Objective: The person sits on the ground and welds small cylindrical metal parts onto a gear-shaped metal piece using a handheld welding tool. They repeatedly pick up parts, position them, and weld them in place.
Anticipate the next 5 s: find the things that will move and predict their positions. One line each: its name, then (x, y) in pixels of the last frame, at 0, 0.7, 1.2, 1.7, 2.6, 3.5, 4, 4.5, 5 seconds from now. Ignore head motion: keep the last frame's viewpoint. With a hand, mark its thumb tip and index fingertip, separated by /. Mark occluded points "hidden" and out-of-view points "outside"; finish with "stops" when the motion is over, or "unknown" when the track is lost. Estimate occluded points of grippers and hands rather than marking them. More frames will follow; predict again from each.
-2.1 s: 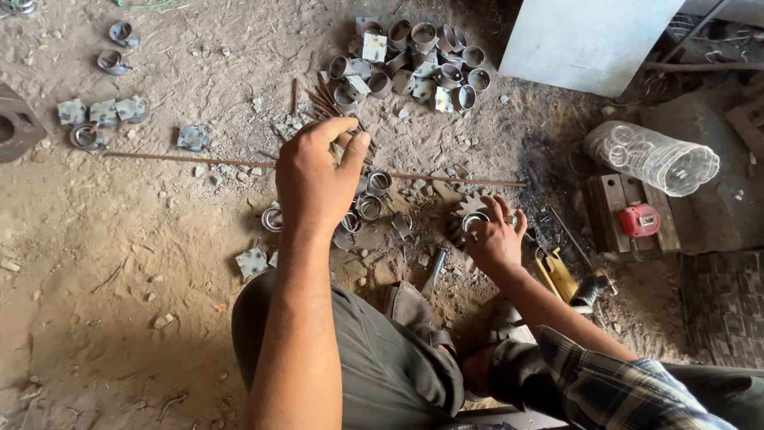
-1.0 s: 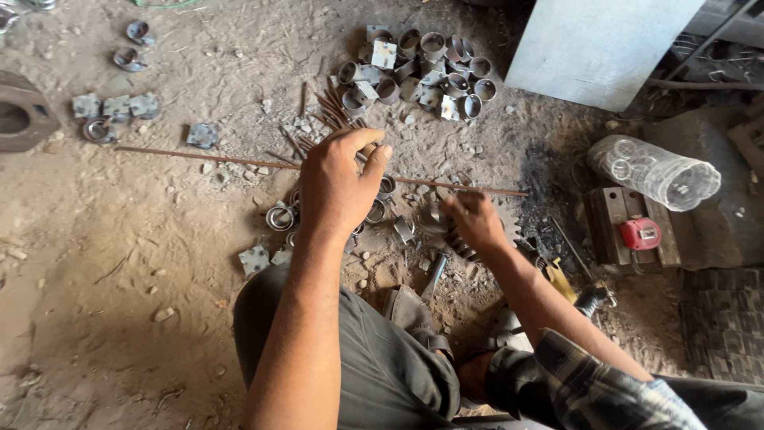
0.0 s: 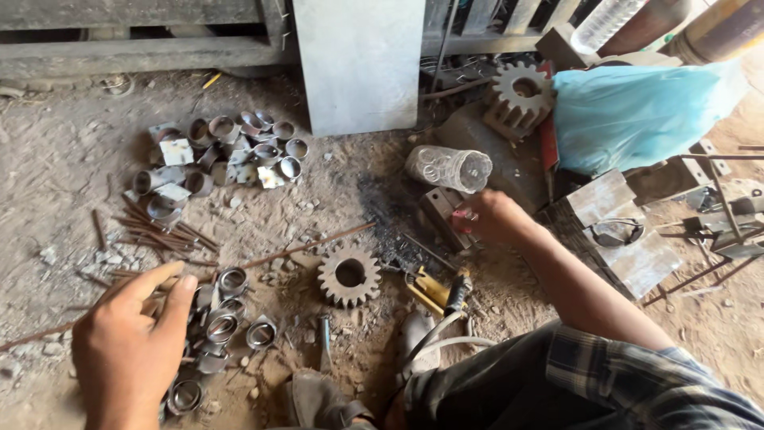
shiny metal ring: hidden hidden hidden hidden (399, 273) (480, 178) (467, 178) (451, 191) (425, 241)
left hand: (189, 281)/(174, 267) (212, 281)/(200, 269) (235, 274)/(224, 260) (237, 275)/(227, 261) (290, 299)/(281, 284) (299, 305)/(291, 291) (310, 298)/(301, 284) (302, 294)/(295, 290) (196, 237)/(184, 238)
right hand: (456, 221)/(457, 211) (458, 174)/(451, 170) (423, 171)/(418, 166) (444, 187)/(437, 179) (398, 273)/(390, 261) (481, 179)/(481, 174) (462, 179)/(459, 174) (462, 179)/(450, 175) (426, 242)/(418, 235)

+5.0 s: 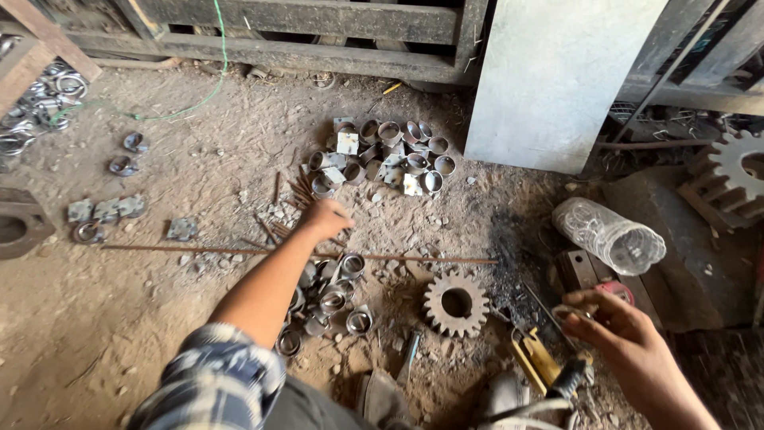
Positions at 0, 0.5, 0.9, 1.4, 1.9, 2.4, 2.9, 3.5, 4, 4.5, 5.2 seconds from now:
shiny metal ring: (573, 315) (582, 329) (578, 323) (524, 316) (502, 339) (507, 338) (508, 344) stops
metal cylinder with square plate: (327, 180) (333, 165) (331, 164) (384, 215) (485, 340) (494, 342) (498, 348) (499, 351) stops
left hand: (356, 223)/(347, 221) (327, 187)/(334, 183) (324, 175)/(327, 178) (360, 207)/(360, 206) (458, 318)/(461, 317) (461, 317)/(463, 314) (448, 301)/(450, 298) (442, 296)/(445, 293) stops
right hand: (575, 317)/(566, 304) (579, 331)/(581, 325) (576, 326)/(578, 319) (513, 324)/(513, 302) (474, 370)/(496, 313) (474, 365)/(494, 312) (479, 367)/(496, 314) (478, 370)/(498, 314) stops

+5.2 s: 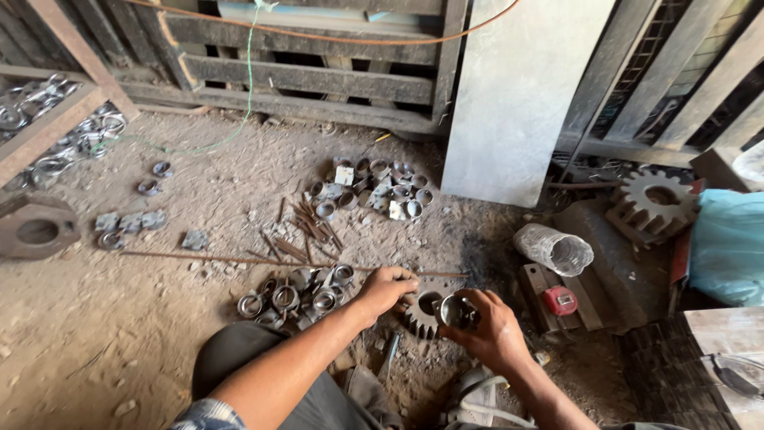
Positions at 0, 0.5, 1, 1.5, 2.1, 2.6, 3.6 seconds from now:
short rusty metal rod: hidden hidden hidden hidden hidden (297, 237) (407, 237)
left hand: (414, 283)/(418, 283) (411, 284)/(414, 284) (411, 283)/(415, 283) (397, 257)/(399, 260) (281, 221)/(282, 218) (305, 234)/(289, 237) (409, 260)/(407, 266)

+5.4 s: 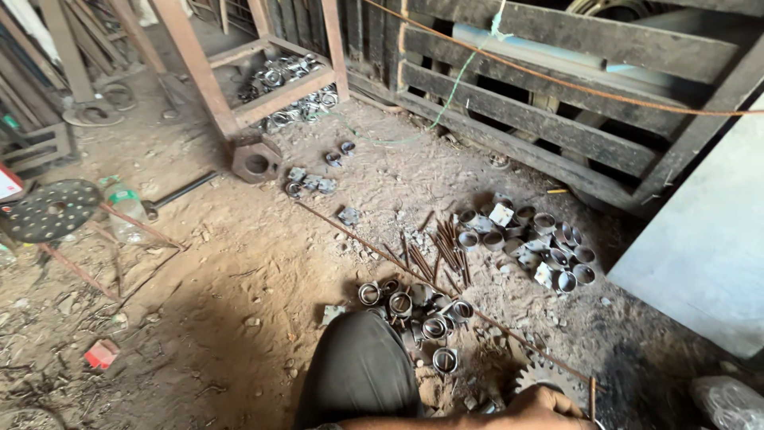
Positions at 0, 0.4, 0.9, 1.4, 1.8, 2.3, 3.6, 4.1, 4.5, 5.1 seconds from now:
shiny metal ring: hidden hidden (559, 390) (558, 387) (574, 386) (565, 365) (569, 376) (559, 367) (557, 358) (557, 354)
metal cylinder with square plate: hidden hidden (586, 405) (572, 396) (585, 391) (578, 370) (584, 385) (572, 375) (561, 361) (559, 353)
short rusty metal rod: (593, 398) (602, 405) (680, 387) (603, 379) (676, 388) (648, 414) (646, 425) (620, 421) (591, 409) (590, 407)
left hand: (585, 427)/(575, 428) outside (581, 410)/(582, 393) (568, 397)/(582, 379) (575, 389)/(586, 368) (566, 363)/(576, 344) (571, 372)/(586, 360) (565, 357)/(584, 355) (562, 354)/(582, 342) (555, 349)/(581, 331)
right hand: (572, 416)/(585, 414) (596, 414)/(606, 417) (655, 415)/(640, 415) (608, 418)/(597, 407) (657, 421)/(641, 408) outside outside outside outside/(608, 425) outside/(600, 427)

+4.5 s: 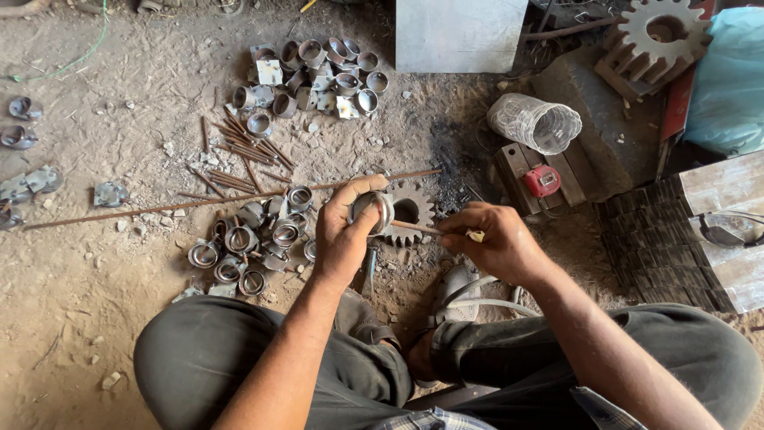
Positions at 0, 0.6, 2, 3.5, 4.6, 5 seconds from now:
metal cylinder with square plate: (376, 213) (370, 207) (378, 225) (418, 256) (399, 239) (394, 253)
left hand: (373, 206)/(382, 181) (365, 207)/(374, 172) (366, 216)/(370, 195) (398, 241)/(422, 235) (403, 230)/(414, 219) (407, 227)/(414, 214)
right hand: (445, 243)/(439, 230) (440, 241)/(437, 234) (443, 242)/(442, 228) (429, 281)/(422, 266) (412, 273)/(407, 252) (409, 268)/(408, 262)

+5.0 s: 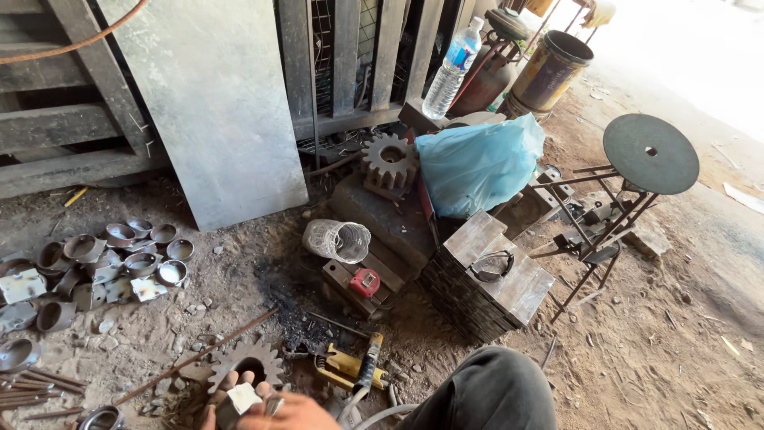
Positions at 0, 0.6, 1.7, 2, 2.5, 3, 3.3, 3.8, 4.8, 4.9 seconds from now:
shiny metal ring: hidden hidden (236, 376) (233, 375) (227, 372) (221, 369) (237, 367) (245, 361) (237, 364) (238, 364)
metal cylinder with square plate: (239, 403) (229, 407) (240, 368) (208, 372) (211, 376) (228, 355) (243, 356) (249, 353) (243, 357) (243, 357)
short rusty metal rod: hidden hidden (273, 344) (250, 372) (249, 378) (270, 348) (285, 342) (290, 335) stops
left hand: (244, 367)/(249, 349) (256, 362)/(253, 338) (230, 377)/(220, 352) (163, 392)/(170, 345) (161, 379)/(183, 344) (228, 370)/(205, 336) (250, 376)/(222, 336) (250, 378)/(230, 338) (259, 384)/(229, 336) (259, 384)/(228, 336)
right hand: (249, 415)/(248, 409) (270, 413)/(257, 398) (284, 343)/(277, 334) (268, 389)/(257, 385) (267, 387)/(256, 380) (279, 353)/(273, 344) (280, 351)/(277, 340) (285, 343)/(281, 332) stops

